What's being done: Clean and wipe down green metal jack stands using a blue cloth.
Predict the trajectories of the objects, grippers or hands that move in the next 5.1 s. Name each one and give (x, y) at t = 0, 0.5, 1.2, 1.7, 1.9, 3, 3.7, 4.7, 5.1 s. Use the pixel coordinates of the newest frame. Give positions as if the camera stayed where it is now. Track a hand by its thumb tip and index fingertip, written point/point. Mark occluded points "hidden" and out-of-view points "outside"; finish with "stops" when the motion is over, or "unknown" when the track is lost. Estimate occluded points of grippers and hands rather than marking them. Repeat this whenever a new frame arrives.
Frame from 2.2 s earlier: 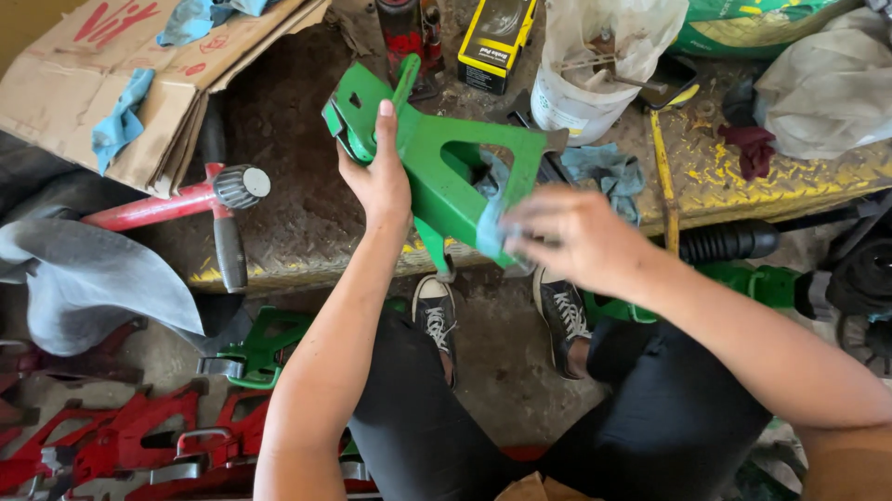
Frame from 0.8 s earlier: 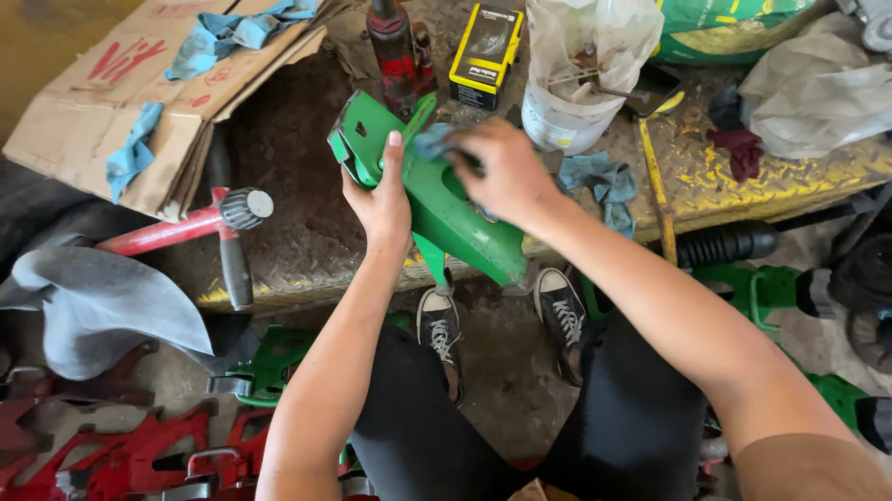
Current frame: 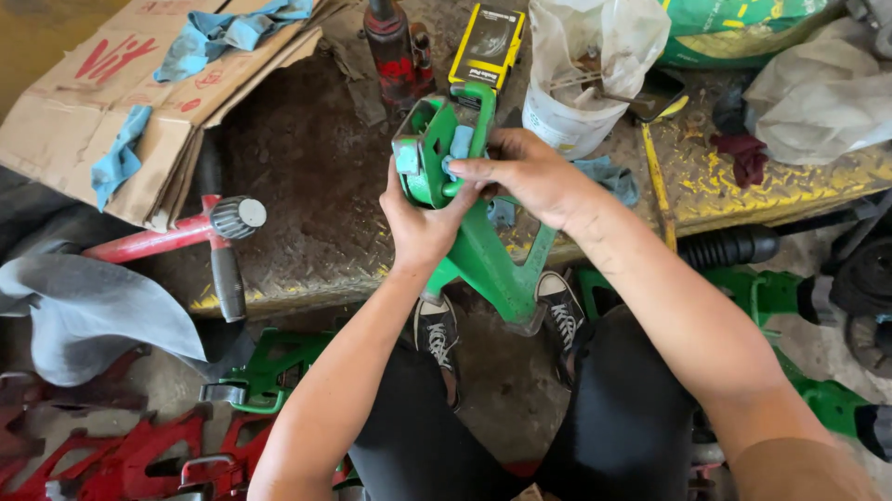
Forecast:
green metal jack stand: (471, 216) (489, 203) (488, 219) (488, 219) (486, 220) (462, 216) (445, 221) (452, 179) (455, 177)
blue wiping cloth: (460, 146) (495, 108) (522, 156) (517, 131) (506, 157) (516, 158) (468, 146) (467, 111) (474, 62)
left hand: (477, 180)/(438, 149) (500, 156)/(457, 137) (500, 200)/(466, 160) (504, 194)/(467, 153) (502, 191)/(467, 150) (462, 173)/(430, 142) (422, 169)/(375, 135) (458, 118)/(384, 90) (480, 157)/(394, 87)
right hand: (458, 168)/(453, 156) (495, 124)/(485, 114) (518, 157)/(498, 138) (517, 147)/(510, 118) (507, 166)/(491, 150) (511, 172)/(514, 153) (471, 142)/(470, 140) (488, 99)/(487, 106) (514, 70)/(499, 67)

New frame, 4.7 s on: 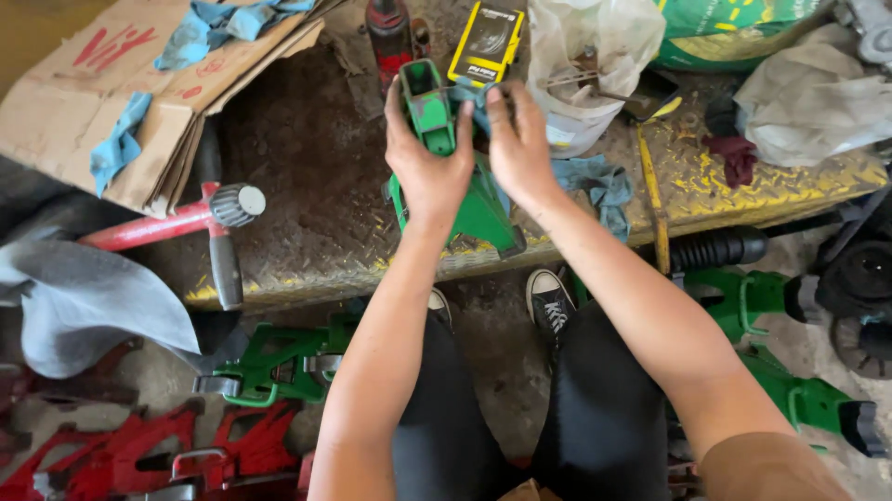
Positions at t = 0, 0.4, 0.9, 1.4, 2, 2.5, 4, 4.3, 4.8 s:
green metal jack stand: (457, 167) (460, 165) (446, 177) (443, 175) (441, 168) (437, 171) (434, 177) (435, 168) (425, 177)
blue wiping cloth: (474, 102) (485, 52) (431, 96) (440, 114) (488, 106) (489, 77) (409, 91) (457, 65) (476, 119)
left hand: (466, 107)/(395, 75) (485, 147)/(405, 72) (460, 138)/(393, 71) (454, 139)/(393, 74) (477, 140)/(388, 76) (476, 138)/(386, 79) (461, 145)/(381, 89) (474, 155)/(378, 83) (463, 167)/(378, 87)
right hand: (495, 91)/(493, 98) (524, 61)/(509, 58) (448, 141)/(444, 116) (441, 170)/(427, 154) (503, 109)/(511, 92) (522, 77)/(530, 58) (412, 84)/(405, 72) (470, 47)/(471, 34) (475, 135)/(467, 124)

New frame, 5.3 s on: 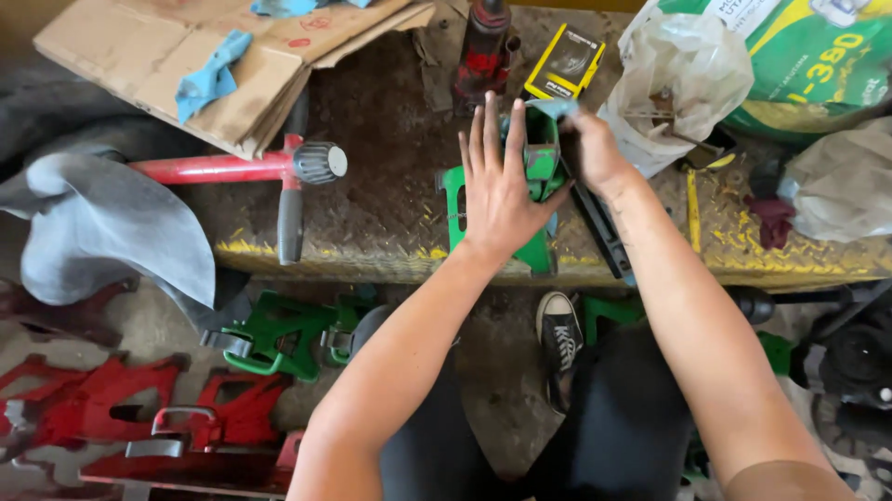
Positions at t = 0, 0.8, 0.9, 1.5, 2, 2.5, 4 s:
green metal jack stand: (519, 188) (526, 189) (530, 186) (520, 184) (518, 173) (525, 169) (529, 184)
blue wiping cloth: (555, 110) (547, 102) (543, 90) (525, 83) (499, 120) (482, 144) (472, 161)
left hand: (568, 188)/(514, 99) (549, 182)/(514, 105) (544, 163)/(512, 109) (544, 188)/(507, 110) (550, 186)/(504, 142) (519, 182)/(493, 163) (475, 167)/(461, 159)
right hand: (567, 108)/(541, 111) (541, 115)/(539, 101) (530, 128)/(568, 74) (554, 94)/(543, 54) (550, 47)/(524, 37) (558, 36)/(529, 41) (554, 57)/(545, 67)

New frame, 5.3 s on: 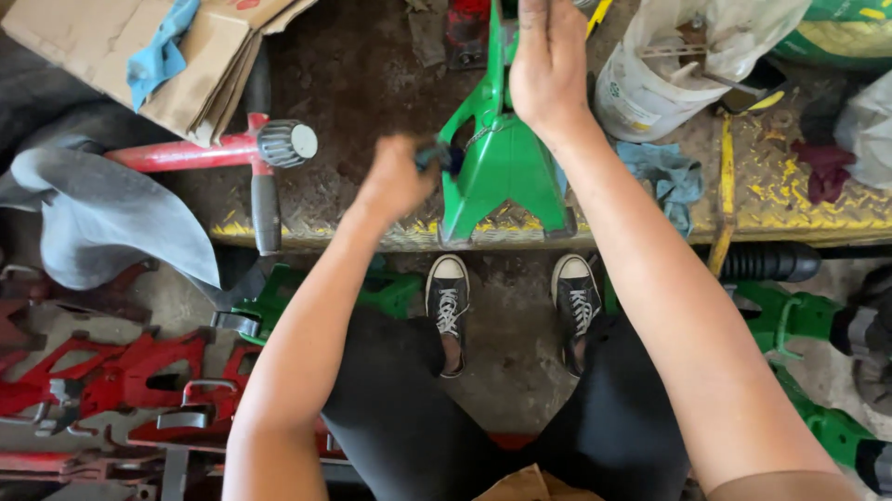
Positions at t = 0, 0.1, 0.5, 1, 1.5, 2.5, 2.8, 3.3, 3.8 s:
green metal jack stand: (502, 142) (499, 145) (494, 139) (489, 134) (491, 138) (511, 133) (520, 133) (529, 137) (540, 124)
blue wiping cloth: (436, 156) (422, 136) (441, 117) (440, 108) (461, 99) (462, 110) (462, 126) (508, 128) (513, 134)
left hand: (436, 164)/(434, 149) (416, 139)/(412, 123) (443, 113)/(440, 100) (443, 117)/(439, 104) (462, 104)/(472, 82) (473, 109)/(473, 96) (473, 125)/(474, 111) (502, 167)/(519, 137) (522, 183)/(536, 164)
right hand: outside/(527, 6) outside/(524, 6) outside outside outside outside outside outside outside

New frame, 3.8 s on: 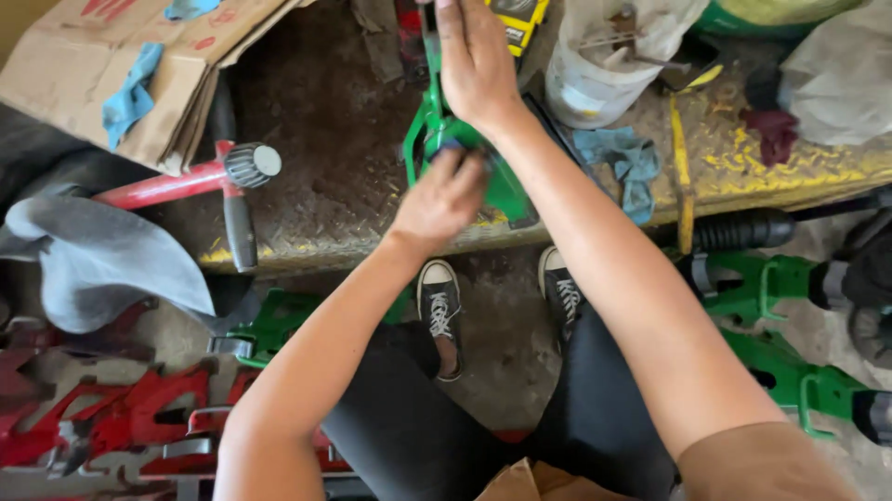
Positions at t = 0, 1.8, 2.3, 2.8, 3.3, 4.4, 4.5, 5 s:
blue wiping cloth: (450, 145) (423, 184) (392, 102) (388, 40) (349, 57) (386, 78) (377, 76) (384, 82)
left hand: (468, 188)/(476, 169) (417, 221)/(430, 203) (412, 129)/(408, 114) (378, 61)/(379, 44) (303, 73)/(308, 70) (382, 79)/(365, 61) (369, 77)/(351, 70) (379, 101)/(367, 79)

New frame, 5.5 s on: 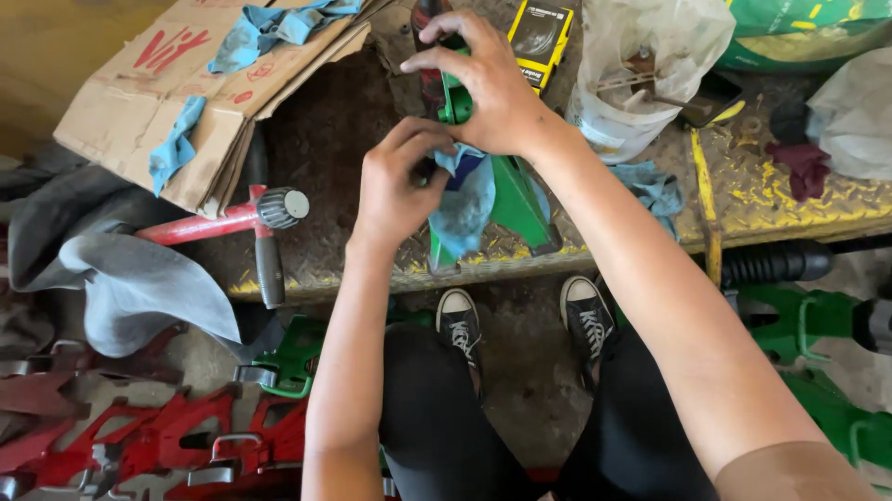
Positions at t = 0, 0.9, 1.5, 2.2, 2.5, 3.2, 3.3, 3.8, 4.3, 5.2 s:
green metal jack stand: (488, 164) (480, 166) (487, 168) (491, 167) (490, 167) (484, 170) (485, 160) (504, 171) (475, 174) (483, 169)
blue wiping cloth: (463, 198) (460, 177) (459, 165) (478, 177) (473, 172) (556, 238) (534, 193) (511, 168) (549, 224) (474, 241)
left hand: (444, 173)/(449, 155) (442, 195)/(452, 171) (467, 218)/(475, 193) (457, 200)/(463, 178) (454, 217)/(471, 187) (524, 247)/(535, 229) (518, 227)/(526, 213) (490, 198)/(503, 178) (532, 255)/(541, 229) (465, 257)/(477, 244)
right hand: (428, 133)/(411, 73) (430, 113)/(420, 67) (422, 88)/(419, 69) (430, 79)/(425, 65) (430, 80)/(425, 66) (432, 73)/(426, 60) (432, 74)/(427, 61) (436, 72)/(431, 62) (431, 82)/(427, 73) (432, 72)/(425, 64)

